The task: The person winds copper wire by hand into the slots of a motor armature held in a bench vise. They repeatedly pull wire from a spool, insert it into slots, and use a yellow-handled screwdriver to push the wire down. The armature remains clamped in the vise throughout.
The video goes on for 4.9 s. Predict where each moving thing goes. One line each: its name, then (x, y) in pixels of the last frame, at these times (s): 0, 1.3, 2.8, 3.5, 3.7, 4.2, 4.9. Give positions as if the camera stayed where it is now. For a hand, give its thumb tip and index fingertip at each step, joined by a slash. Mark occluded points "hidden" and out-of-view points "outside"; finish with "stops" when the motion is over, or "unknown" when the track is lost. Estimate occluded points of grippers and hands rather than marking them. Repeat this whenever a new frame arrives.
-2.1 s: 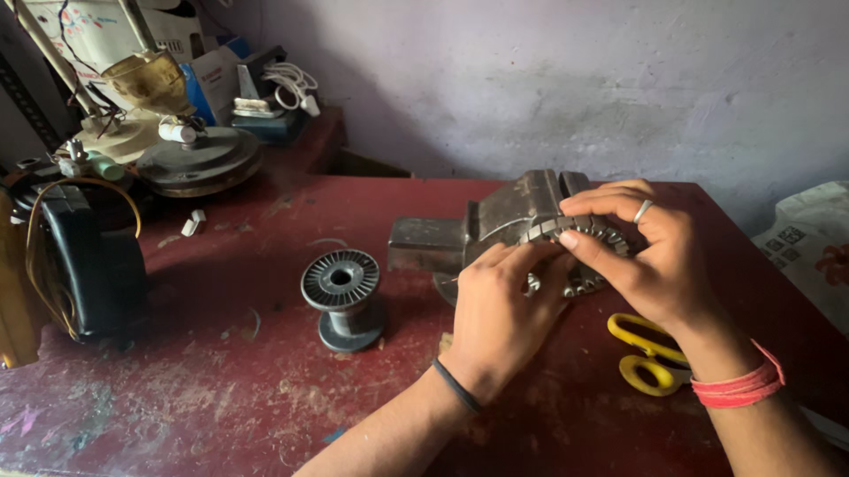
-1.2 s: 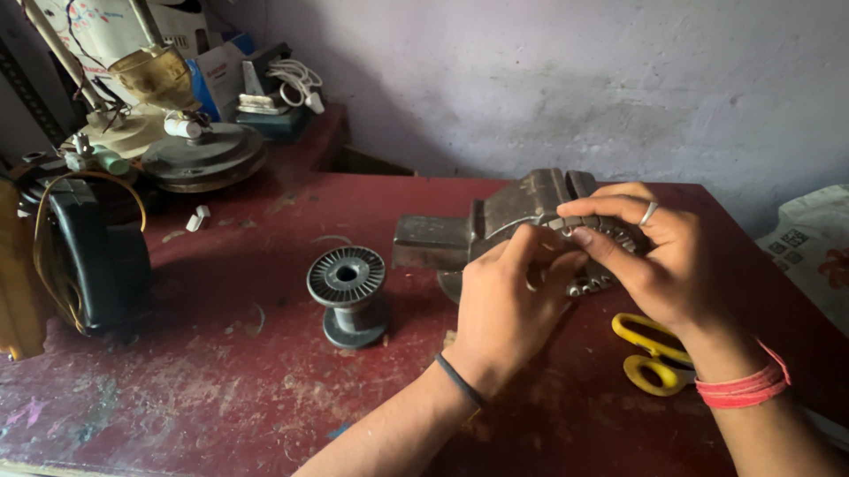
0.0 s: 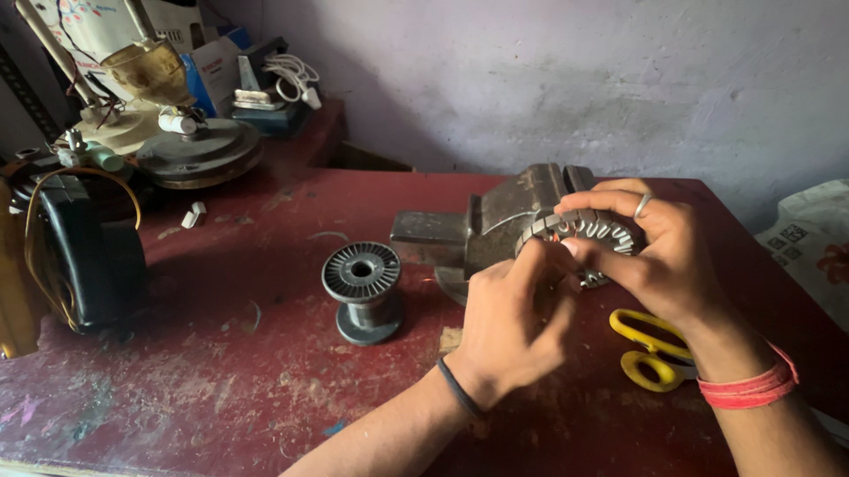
left hand: (567, 292)/(561, 267) (565, 302)/(544, 280) (563, 295)/(549, 278) (561, 296)/(545, 283) (560, 297)/(544, 284) (563, 298)/(547, 283) (572, 312)/(552, 298)
right hand: (574, 247)/(570, 209) (561, 247)/(566, 221) (580, 234)/(570, 215) (576, 234)/(569, 217) (571, 238)/(585, 175) (565, 237)/(584, 172) (560, 256)/(573, 239)

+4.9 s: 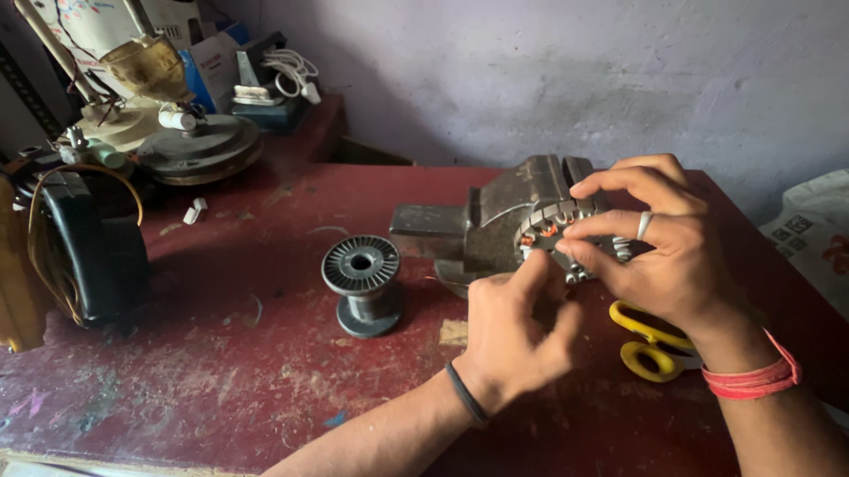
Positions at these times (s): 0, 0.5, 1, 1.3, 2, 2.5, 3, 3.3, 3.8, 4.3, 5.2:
grey wire spool: (365, 286) (365, 286) (365, 286) (365, 286) (414, 279) (423, 329) (388, 206) (380, 213) (308, 211) (333, 285) (320, 276)
thin copper wire: (552, 246) (552, 270) (560, 236) (536, 242) (496, 294) (457, 280) (489, 298) (461, 251) (475, 292) (449, 420) (355, 316)
left hand: (572, 304)/(552, 290) (548, 264)/(578, 231) (545, 264)/(555, 223) (452, 232)/(437, 194) (403, 226)/(430, 212) (421, 268)/(468, 259) (331, 159)/(377, 156) (352, 175)/(364, 158) (276, 171)/(280, 159) (351, 240)/(350, 231) (544, 250)/(529, 255)
right hand: (559, 249)/(572, 231) (564, 273)/(567, 267) (573, 230)/(582, 229) (570, 231)/(581, 224) (514, 332)/(517, 299) (473, 303)/(464, 251) (506, 315)/(507, 317) (535, 288)/(537, 290) (573, 327)/(579, 316) (476, 426)/(480, 419) (595, 216)/(601, 144)

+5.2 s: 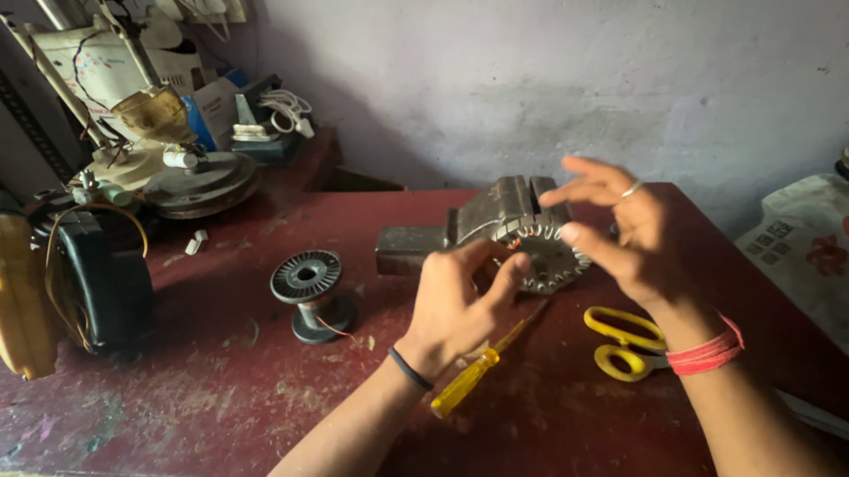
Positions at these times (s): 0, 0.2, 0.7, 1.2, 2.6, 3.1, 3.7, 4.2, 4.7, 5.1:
thin copper wire: (348, 334) (346, 336) (352, 341) (351, 340) (364, 333) stops
left hand: (521, 263)/(511, 269) (528, 268)/(515, 286) (535, 282)/(529, 317) (538, 295)/(522, 321) (528, 246)/(522, 242) (532, 256)/(531, 261) (552, 274)/(549, 265) (549, 282)/(547, 274) (537, 303)/(540, 308) (548, 322)/(540, 326)
right hand: (567, 229)/(567, 164) (538, 243)/(544, 179) (538, 241)/(546, 197) (537, 248)/(536, 233) (559, 240)/(545, 234) (540, 234)/(543, 212) (549, 237)/(545, 207) (547, 243)/(544, 218) (545, 249)/(547, 220) (544, 250)/(548, 221)

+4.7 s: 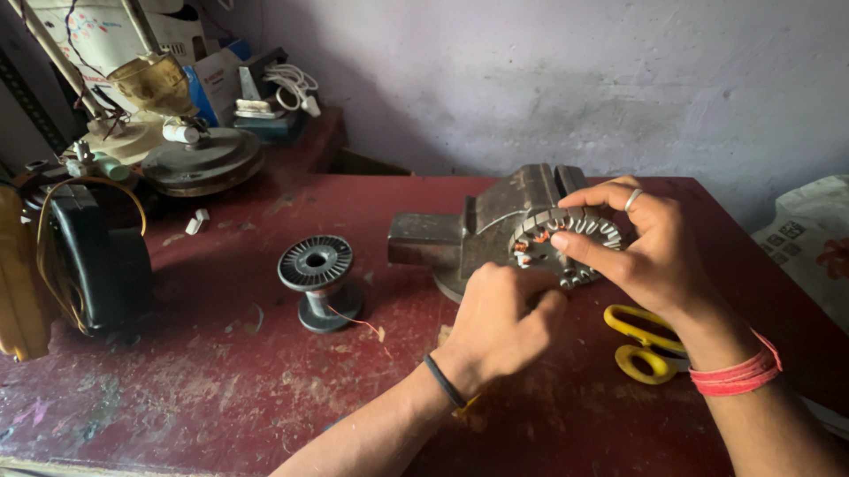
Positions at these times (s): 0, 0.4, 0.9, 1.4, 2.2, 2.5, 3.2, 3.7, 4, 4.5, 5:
thin copper wire: (373, 327) (370, 328) (368, 327) (366, 327) (363, 326) (362, 325) (356, 322) stops
left hand: (553, 298)/(554, 303) (563, 318)/(553, 322) (566, 327)/(582, 310) (566, 327)/(573, 317) (563, 331)/(563, 327) (567, 332)/(567, 327) (556, 334)/(553, 331) (560, 342)/(558, 337) (558, 346)/(561, 346) stops
right hand: (563, 242)/(566, 213) (562, 244)/(567, 214) (559, 237)/(564, 205) (557, 231)/(563, 205) (567, 232)/(573, 181) (567, 230)/(580, 178) (566, 234)/(590, 169) (561, 234)/(587, 176) (557, 236)/(581, 168) (552, 238)/(572, 178) (542, 247)/(565, 172)

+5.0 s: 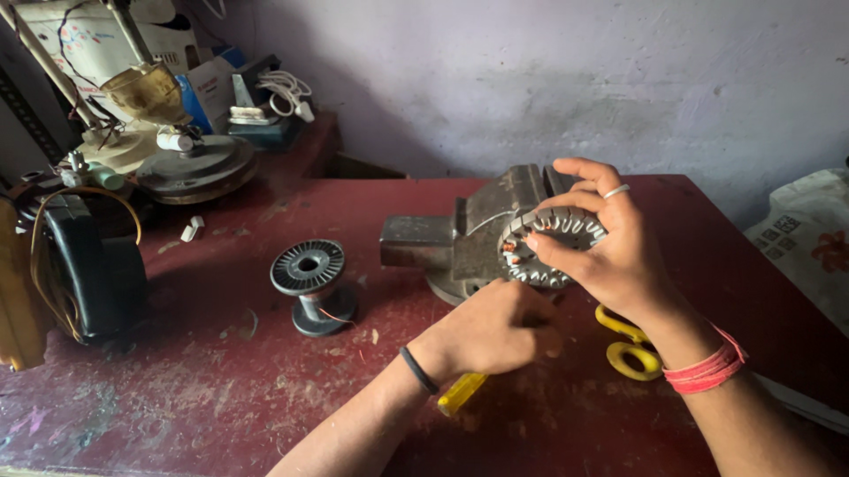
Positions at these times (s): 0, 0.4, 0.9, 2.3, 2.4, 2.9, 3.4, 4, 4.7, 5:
thin copper wire: (350, 323) (350, 321) (352, 319) (370, 310) (369, 310) (371, 307) (372, 315) stops
left hand: (551, 347)/(556, 344) (543, 343)/(552, 349) (514, 283)/(537, 273) (537, 256)/(544, 220) (537, 261)/(556, 221) (545, 255)/(548, 240) (558, 268)/(540, 269) (538, 277)/(523, 281) (555, 336)/(543, 339) (565, 352)/(547, 352)
right hand: (535, 247)/(555, 172) (583, 230)/(571, 219) (552, 251)/(550, 237) (575, 242)/(570, 237) (577, 255)/(572, 250) (575, 233)/(569, 212) (557, 232)/(554, 200) (549, 230)/(547, 199) (555, 236)/(552, 206) (551, 235)/(554, 189)

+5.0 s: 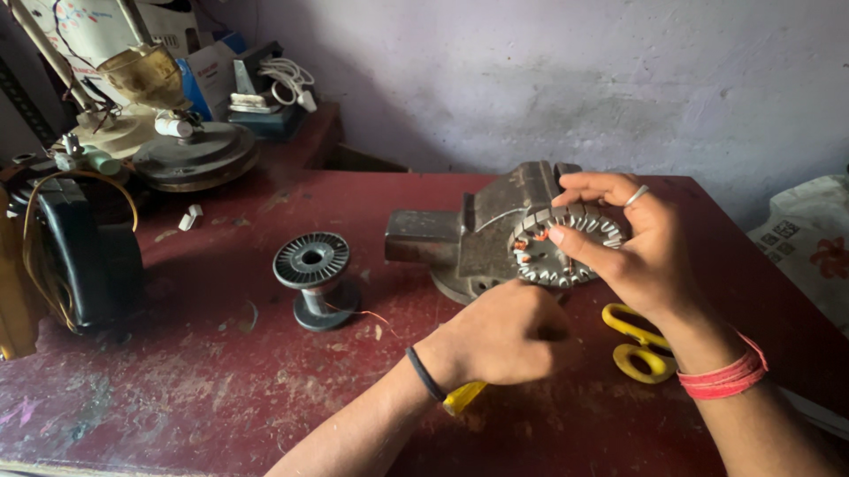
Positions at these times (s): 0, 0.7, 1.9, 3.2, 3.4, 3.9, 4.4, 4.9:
thin copper wire: (375, 315) (376, 316) (371, 319) (358, 310) (367, 319) (538, 326) (368, 302) (372, 299)
left hand: (569, 352)/(549, 352) (571, 359)/(549, 361) (560, 366)/(549, 372) (553, 286)/(547, 329) (517, 253)/(532, 242) (548, 257)/(554, 236) (559, 257)/(554, 254) (572, 284)/(570, 277)
right hand: (558, 234)/(562, 188) (565, 230)/(599, 163) (569, 231)/(596, 165) (567, 244)/(571, 238) (571, 251)/(574, 253) (572, 256)/(562, 254) (554, 231)/(561, 203) (561, 229)/(562, 198)

